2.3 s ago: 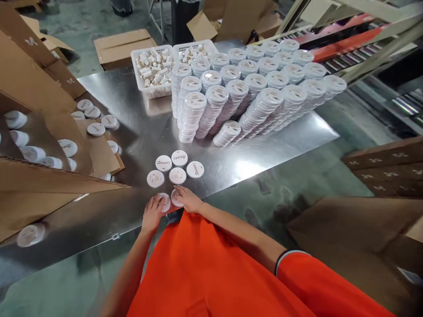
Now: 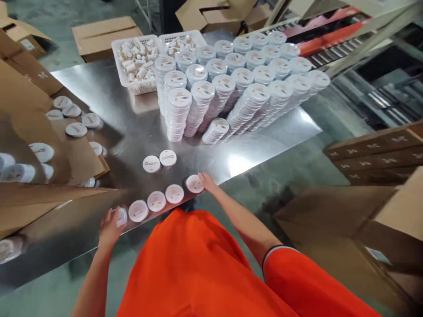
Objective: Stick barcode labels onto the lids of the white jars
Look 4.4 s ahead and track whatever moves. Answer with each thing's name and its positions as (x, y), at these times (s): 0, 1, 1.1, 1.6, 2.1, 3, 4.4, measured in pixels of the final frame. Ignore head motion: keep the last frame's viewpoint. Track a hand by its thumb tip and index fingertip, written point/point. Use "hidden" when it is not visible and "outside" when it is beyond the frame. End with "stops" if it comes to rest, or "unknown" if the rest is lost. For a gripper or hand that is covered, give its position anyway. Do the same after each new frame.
strip of barcode labels: (103, 242) (103, 242) (103, 242) (103, 242) (104, 244) (144, 225) (194, 205)
left hand: (122, 223)/(119, 207) (94, 260)/(93, 258) (101, 253)/(100, 252) (105, 243)/(103, 244) (104, 240)/(105, 243) (144, 225)/(147, 229) (197, 209)/(197, 213)
right hand: (199, 174)/(198, 178) (190, 193)/(194, 176) (192, 190)/(197, 175) (198, 195)/(200, 186) (200, 193)/(200, 186) (156, 222)/(155, 216) (200, 188)/(201, 192)

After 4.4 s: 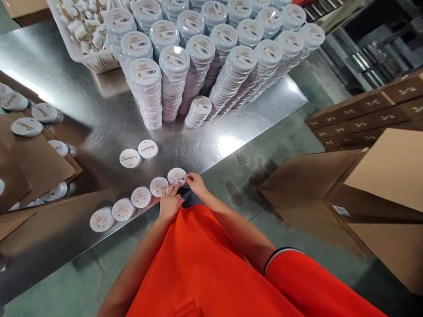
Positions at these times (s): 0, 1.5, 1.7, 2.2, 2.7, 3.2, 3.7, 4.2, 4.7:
strip of barcode labels: (178, 197) (180, 195) (181, 196) (165, 200) (164, 206) (162, 205) (162, 206) (145, 208) (143, 217)
left hand: (183, 200)/(183, 203) (180, 197)/(182, 200) (180, 192)/(180, 198) (167, 198)/(167, 200) (164, 203)/(165, 209) (165, 204)/(166, 208) (165, 204)/(167, 209) (146, 204)/(151, 206) (144, 210)/(147, 216)
right hand: (185, 177)/(186, 181) (182, 175)/(184, 173) (186, 175)/(184, 173) (170, 199)/(169, 194) (168, 185)/(168, 187) (166, 184)/(167, 186) (163, 181)/(167, 181) (152, 206)/(150, 203) (147, 208)/(149, 210)

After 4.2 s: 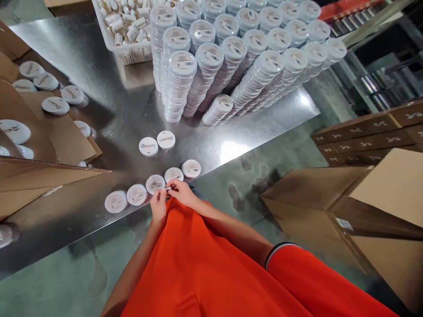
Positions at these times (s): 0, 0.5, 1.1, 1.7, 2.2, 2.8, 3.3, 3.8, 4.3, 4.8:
strip of barcode labels: (167, 191) (165, 199) (162, 203) (161, 200) (155, 202) (145, 204) (147, 211) (142, 213) (146, 209) (146, 208)
left hand: (165, 189)/(167, 193) (162, 195)/(162, 202) (161, 202)/(160, 204) (160, 202)/(161, 204) unknown
right hand: (169, 192)/(167, 189) (163, 194)/(165, 196) (162, 184)/(162, 185) (158, 184)/(161, 184) (160, 183)/(160, 185) (148, 204)/(147, 202) (143, 204)/(145, 206) (140, 203)/(142, 204) (142, 192)/(145, 193) (142, 192)/(144, 193)

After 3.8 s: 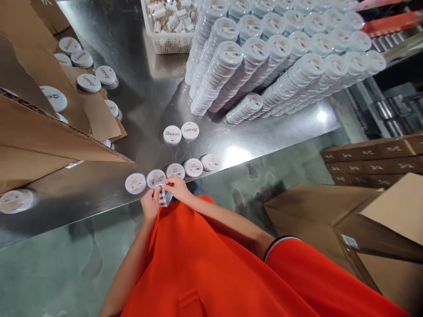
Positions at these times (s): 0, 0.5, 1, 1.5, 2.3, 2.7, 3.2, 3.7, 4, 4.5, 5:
white round jar: (157, 180) (157, 180) (157, 180) (157, 180) (156, 179) (174, 171) stops
white round jar: (175, 172) (175, 172) (175, 172) (175, 172) (176, 169) (193, 162) stops
white round jar: (135, 183) (135, 183) (135, 183) (135, 183) (135, 183) (154, 178) stops
white round jar: (194, 167) (194, 167) (194, 167) (194, 167) (194, 167) (194, 167) (208, 164) (208, 158) stops
white round jar: (211, 162) (211, 162) (211, 162) (211, 162) (211, 162) (211, 162) (225, 159) (226, 153) stops
strip of barcode labels: (163, 196) (163, 195) (163, 194) (164, 194) (148, 196) (163, 191) (167, 193) (170, 192) (172, 186) (166, 189) (166, 197)
left hand: (158, 187)/(157, 198) (162, 196)/(162, 201) (162, 195)/(164, 197) (163, 194)/(163, 197) (141, 191)/(142, 197) (161, 187)/(162, 193) (164, 191)/(163, 198) (166, 189)/(168, 192) (168, 184)/(170, 183) (166, 188)/(166, 193) (159, 190)/(159, 200)
right hand: (162, 186)/(163, 188) (163, 177)/(164, 179) (162, 177)/(163, 179) (160, 177)/(166, 173) (166, 190)/(158, 179) (181, 183)/(174, 170) (207, 172)/(209, 159) (207, 168)/(208, 153) (174, 186)/(170, 181) (168, 190)/(169, 189) (166, 177)/(166, 179)

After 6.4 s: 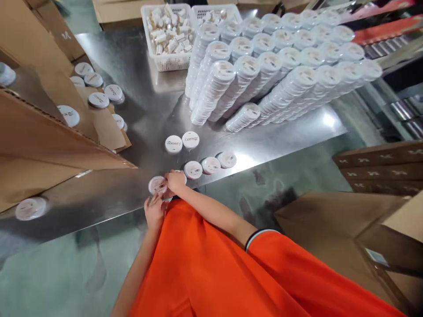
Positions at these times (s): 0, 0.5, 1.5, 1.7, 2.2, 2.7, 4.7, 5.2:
white round jar: (177, 179) (177, 179) (157, 189) (174, 180) (178, 183) (174, 181) (254, 122) (265, 99)
white round jar: (193, 170) (193, 170) (193, 170) (193, 170) (182, 184) (176, 183) (272, 118) (288, 91)
white round jar: (158, 186) (158, 186) (156, 184) (173, 176) (178, 179) (174, 177) (262, 117) (274, 93)
white round jar: (211, 165) (211, 165) (211, 165) (211, 165) (211, 165) (211, 165) (239, 136) (249, 114)
white round jar: (227, 159) (228, 158) (194, 168) (194, 168) (201, 167) (201, 167) (262, 125) (276, 99)
strip of barcode labels: (166, 199) (168, 202) (168, 200) (171, 200) (178, 198) (169, 207) (257, 141) (272, 125)
left hand: (165, 201)/(166, 199) (158, 194)/(157, 205) (167, 192)/(165, 196) (184, 190)/(181, 194) (178, 197)/(177, 202) (160, 210)/(162, 214) (252, 109)/(242, 116) (256, 92)/(257, 99)
right hand: (164, 180)/(166, 180) (227, 168)/(224, 158) (195, 172)/(194, 165) (194, 180)/(191, 164) (184, 186)/(175, 180) (176, 188)/(168, 177) (270, 115)/(264, 118) (282, 87)/(276, 90)

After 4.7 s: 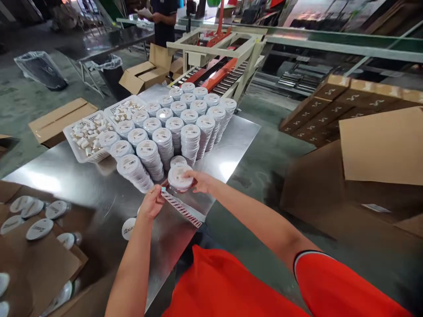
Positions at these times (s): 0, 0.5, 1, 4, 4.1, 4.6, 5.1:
white round jar: (180, 179) (180, 154) (179, 151) hidden hidden hidden hidden
white round jar: (180, 182) (180, 157) (180, 154) hidden hidden hidden hidden
white round jar: (180, 175) (180, 150) stops
white round jar: (181, 188) (182, 160) (182, 158) hidden hidden hidden hidden
white round jar: (181, 186) (180, 159) (180, 157) hidden hidden hidden hidden
white round jar with logo: (130, 229) (130, 229) (130, 229) (131, 261) (133, 270) (133, 273) (138, 282)
white round jar with logo: (145, 212) (145, 212) (145, 212) (154, 243) (156, 254) (158, 249) (160, 248)
strip of barcode labels: (181, 208) (192, 177) (191, 179) hidden outside (154, 279) (157, 292)
left hand: (161, 186)/(160, 191) (163, 163)/(169, 163) (165, 171)/(168, 172) unknown
right hand: (181, 177)/(181, 177) (179, 150)/(178, 152) (183, 147)/(181, 149) (141, 277)/(126, 268) (142, 286)/(129, 274) (159, 257)/(156, 242) (165, 259)/(152, 249)

